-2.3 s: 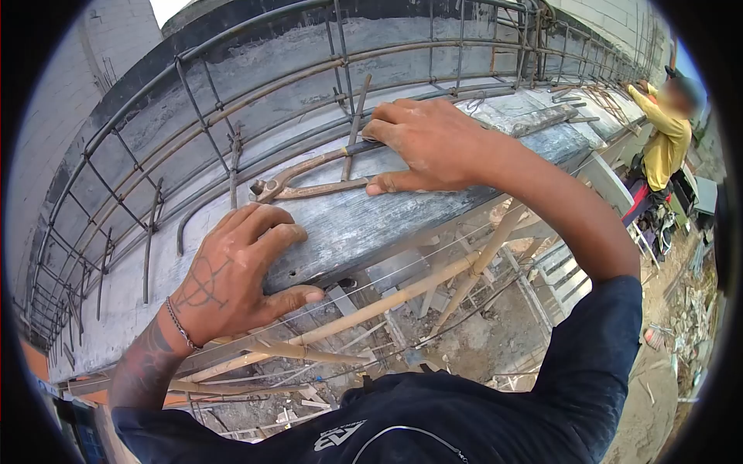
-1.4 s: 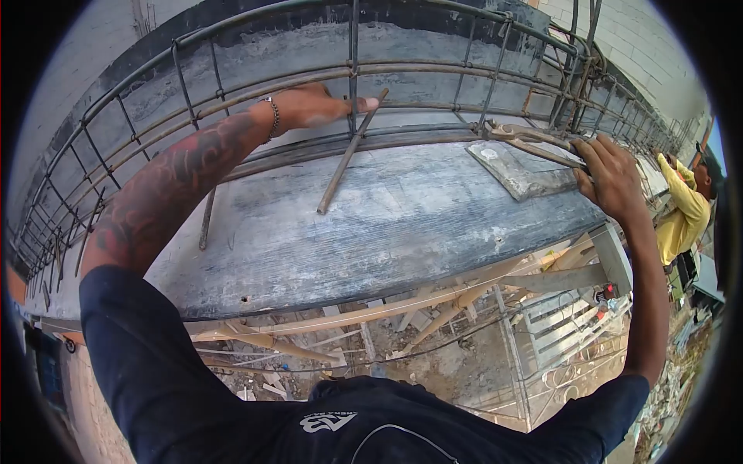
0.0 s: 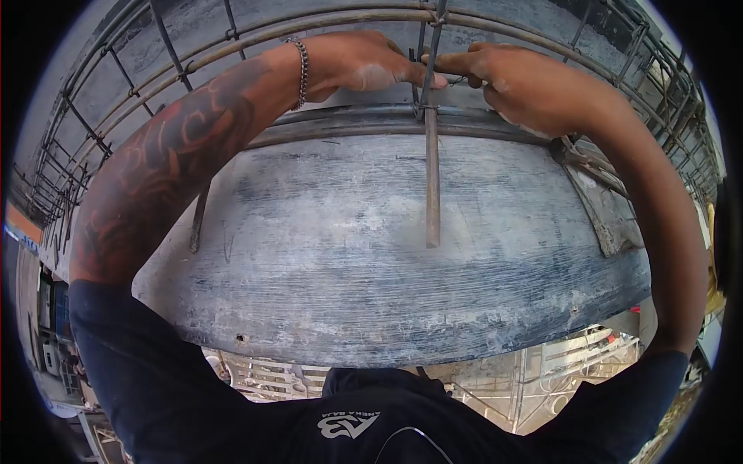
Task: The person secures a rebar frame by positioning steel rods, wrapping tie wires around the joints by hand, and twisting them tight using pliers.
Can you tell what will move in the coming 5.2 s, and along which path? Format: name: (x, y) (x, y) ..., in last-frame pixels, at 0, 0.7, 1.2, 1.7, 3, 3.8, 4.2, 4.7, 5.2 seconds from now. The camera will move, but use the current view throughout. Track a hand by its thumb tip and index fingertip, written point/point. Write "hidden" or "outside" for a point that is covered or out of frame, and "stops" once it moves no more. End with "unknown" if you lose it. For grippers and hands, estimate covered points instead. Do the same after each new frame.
short steel rod: (432, 168) (426, 153) (427, 151) (428, 155) (422, 150) (427, 153) (431, 148) (428, 147) (428, 153)
thin tie wire: (453, 80) (450, 70) (455, 70) (432, 61) (434, 53) (425, 66) (435, 64) stops
left hand: (445, 95)/(391, 71) (449, 86)/(409, 73) (450, 88)/(403, 73) (446, 89)/(394, 65) (446, 92)/(410, 74) (404, 71)/(410, 59) (427, 64)/(410, 53) (446, 85)/(417, 52) (436, 85)/(397, 54)
right hand: (495, 94)/(450, 69) (488, 69)/(475, 49) (490, 56)/(485, 47) (448, 62)/(450, 64) (461, 67)/(452, 61) (431, 66)/(438, 54) (450, 94)/(447, 60) (437, 53)/(436, 44) (450, 54)/(446, 59)

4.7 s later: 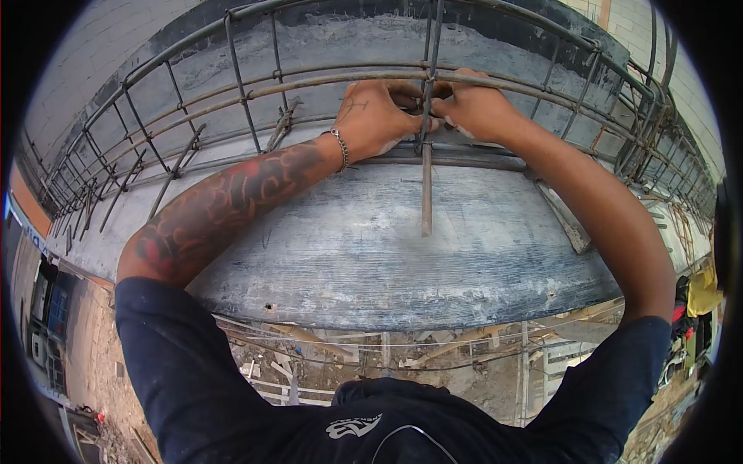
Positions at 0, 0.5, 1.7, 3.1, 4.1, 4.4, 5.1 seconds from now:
thin tie wire: (430, 107) (433, 109) (432, 104) (470, 117) stops
right hand: (433, 102)/(433, 95) (443, 103)/(441, 107) (442, 105)/(437, 98) (535, 135)/(519, 120) (544, 130)/(529, 117) (537, 131)/(529, 125) (555, 147)/(544, 125)

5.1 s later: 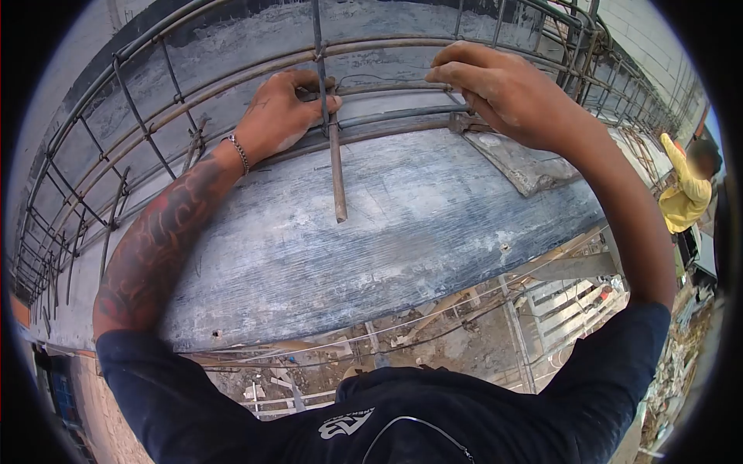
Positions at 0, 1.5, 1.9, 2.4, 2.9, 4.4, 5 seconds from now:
long-handled rusty pliers: (470, 124) (458, 102) (426, 85) (419, 79) (417, 78) (418, 82) (414, 66)
short steel rod: (337, 160) (356, 151) (351, 156) (352, 156) (351, 157) (347, 156) (346, 154)
thin tie wire: (377, 80) (356, 82) (366, 75) (368, 73) (370, 74) (394, 97) (428, 93)
right hand: (472, 92)/(455, 72) (475, 133)/(484, 124) (462, 96)/(453, 77) (451, 86)/(428, 60) (454, 77)/(437, 63) (435, 95)/(461, 88) (464, 60)/(431, 37)

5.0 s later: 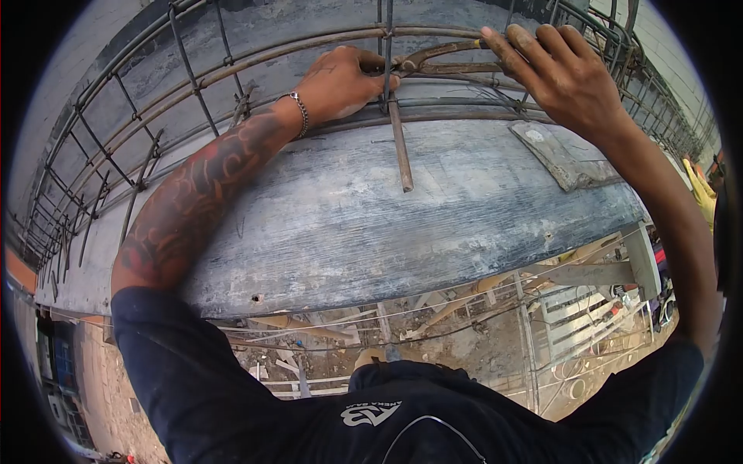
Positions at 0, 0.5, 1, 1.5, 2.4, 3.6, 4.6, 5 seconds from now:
long-handled rusty pliers: (470, 58) (473, 85) (465, 69) (474, 69) (476, 93) (475, 86) (468, 67) (471, 70)
thin tie wire: (488, 84) (480, 62) (460, 37) hidden hidden (453, 56) (476, 44) (484, 55)
right hand: (521, 59)/(496, 33) (497, 101)/(527, 115) (514, 67)/(484, 37) (525, 83)/(513, 46) (512, 92)/(538, 119) (517, 116)/(533, 93) (530, 86)/(507, 38) (504, 76)/(548, 89)

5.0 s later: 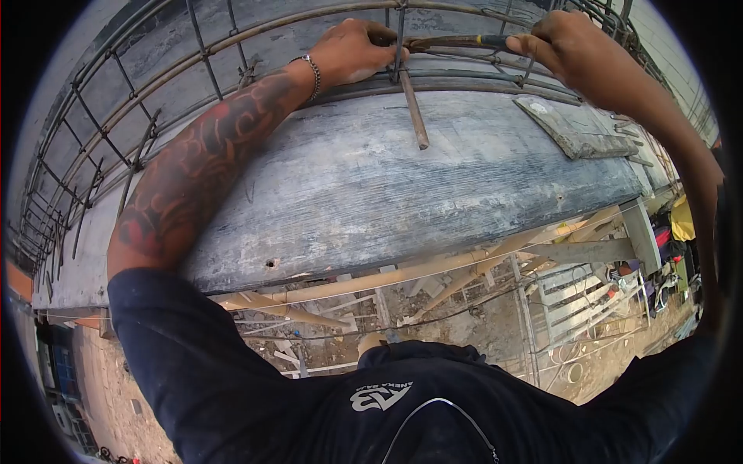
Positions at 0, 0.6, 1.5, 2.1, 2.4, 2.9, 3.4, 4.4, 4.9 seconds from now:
long-handled rusty pliers: (481, 43) (498, 61) (514, 65) (509, 70) (517, 72) (516, 91) (526, 98) hidden hidden
short steel rod: (411, 99) (408, 94) (402, 86) stops
thin tie wire: (493, 32) (502, 50) hidden hidden hidden hidden hidden hidden hidden
left hand: (407, 59)/(388, 44) (484, 97)/(458, 61) (509, 71)/(503, 32) (495, 85)/(490, 57) (502, 68)/(502, 41) (498, 82)/(494, 54) (497, 71)/(510, 43) (237, 234)/(231, 211) unknown
right hand: (514, 49)/(553, 64) (519, 54)/(560, 75) (527, 35)/(560, 85) (524, 81)/(563, 102) (541, 66)/(548, 43) (523, 68)/(559, 115) (547, 100)/(560, 100) (662, 229)/(643, 202) unknown

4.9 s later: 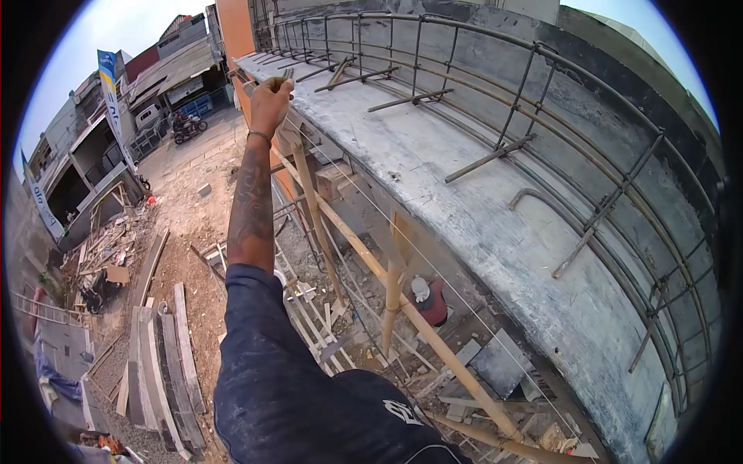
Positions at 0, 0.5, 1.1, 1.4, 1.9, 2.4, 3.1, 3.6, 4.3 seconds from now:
long-handled rusty pliers: hidden hidden hidden hidden (641, 324) (615, 287) (612, 307) stops
thin tie wire: hidden hidden hidden hidden (630, 339) (613, 282) (612, 306) stops
bunch of short steel rods: (290, 74) (283, 74) (292, 71) (277, 71) (250, 73) (378, 164) hidden hidden hidden

